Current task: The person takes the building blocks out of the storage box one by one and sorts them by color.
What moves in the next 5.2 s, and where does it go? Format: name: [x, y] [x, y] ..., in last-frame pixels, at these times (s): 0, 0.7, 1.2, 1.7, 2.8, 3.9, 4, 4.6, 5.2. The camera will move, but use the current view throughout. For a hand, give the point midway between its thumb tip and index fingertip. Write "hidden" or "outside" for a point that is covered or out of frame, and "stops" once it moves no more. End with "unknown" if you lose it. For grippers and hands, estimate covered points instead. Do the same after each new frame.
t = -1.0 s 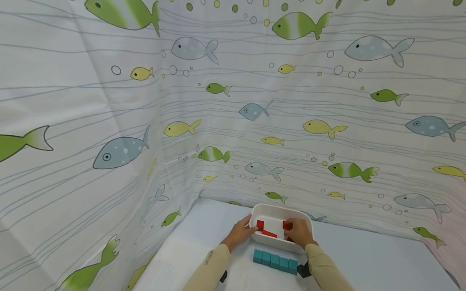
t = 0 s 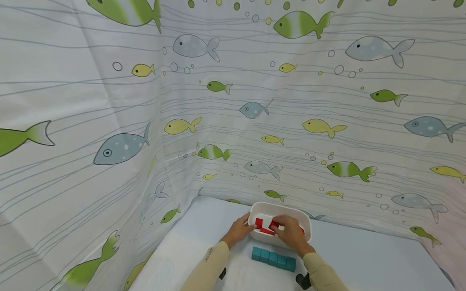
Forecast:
red cube: [275, 226] [255, 256] [252, 270] [251, 276] stops
right hand: [267, 225] [247, 255] [243, 271] [242, 277] [248, 249] [256, 223] [256, 223] [254, 224] [258, 220]

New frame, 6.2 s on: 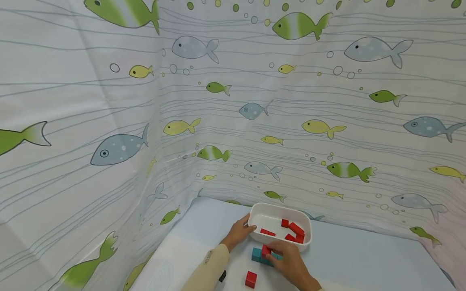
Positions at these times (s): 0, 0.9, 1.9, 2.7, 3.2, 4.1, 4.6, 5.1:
red cube: [267, 251] [260, 284] stops
right hand: [261, 252] [254, 286] [246, 284] [245, 283] [248, 285] [263, 231] stops

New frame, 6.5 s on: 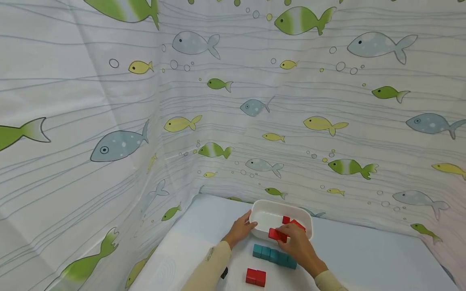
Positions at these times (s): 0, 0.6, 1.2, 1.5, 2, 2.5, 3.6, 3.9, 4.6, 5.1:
flat red rectangular block: [278, 235] [278, 270] [275, 277] [276, 278] [274, 281] stops
right hand: [272, 238] [270, 274] [265, 281] [267, 283] [266, 286] [266, 286] [290, 222] stops

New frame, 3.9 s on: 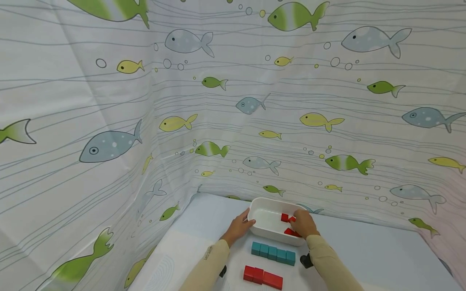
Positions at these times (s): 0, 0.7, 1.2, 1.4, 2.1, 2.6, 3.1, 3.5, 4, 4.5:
flat red rectangular block: [293, 220] [291, 220] [291, 217] [292, 214] [296, 240] [293, 276] [291, 285] stops
right hand: [289, 221] [290, 224] [288, 223] [289, 219] [290, 244] [287, 283] [284, 290] outside outside [282, 274]

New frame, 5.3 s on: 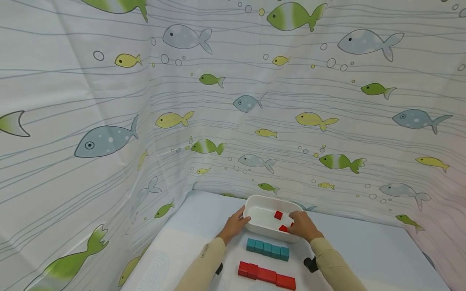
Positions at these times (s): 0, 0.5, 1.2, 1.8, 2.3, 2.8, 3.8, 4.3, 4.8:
red arch block: [293, 226] hidden hidden [271, 236] [247, 272] [238, 287] stops
right hand: [285, 225] [287, 227] [287, 224] [261, 237] [235, 275] outside outside [242, 249] [274, 222]

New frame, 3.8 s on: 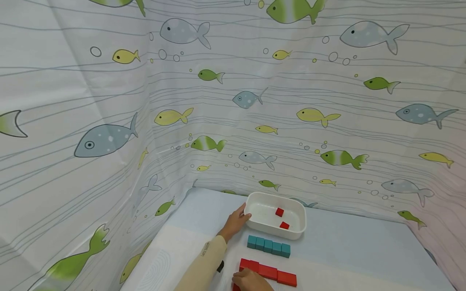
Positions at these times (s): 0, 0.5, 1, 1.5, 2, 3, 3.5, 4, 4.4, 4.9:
small red block: [285, 226] [285, 226] [285, 226] [285, 226] [284, 221] [267, 246] [259, 277] outside outside outside
right hand: outside [242, 247] [275, 219] [280, 227] [278, 224] [259, 247] [247, 280] outside outside outside

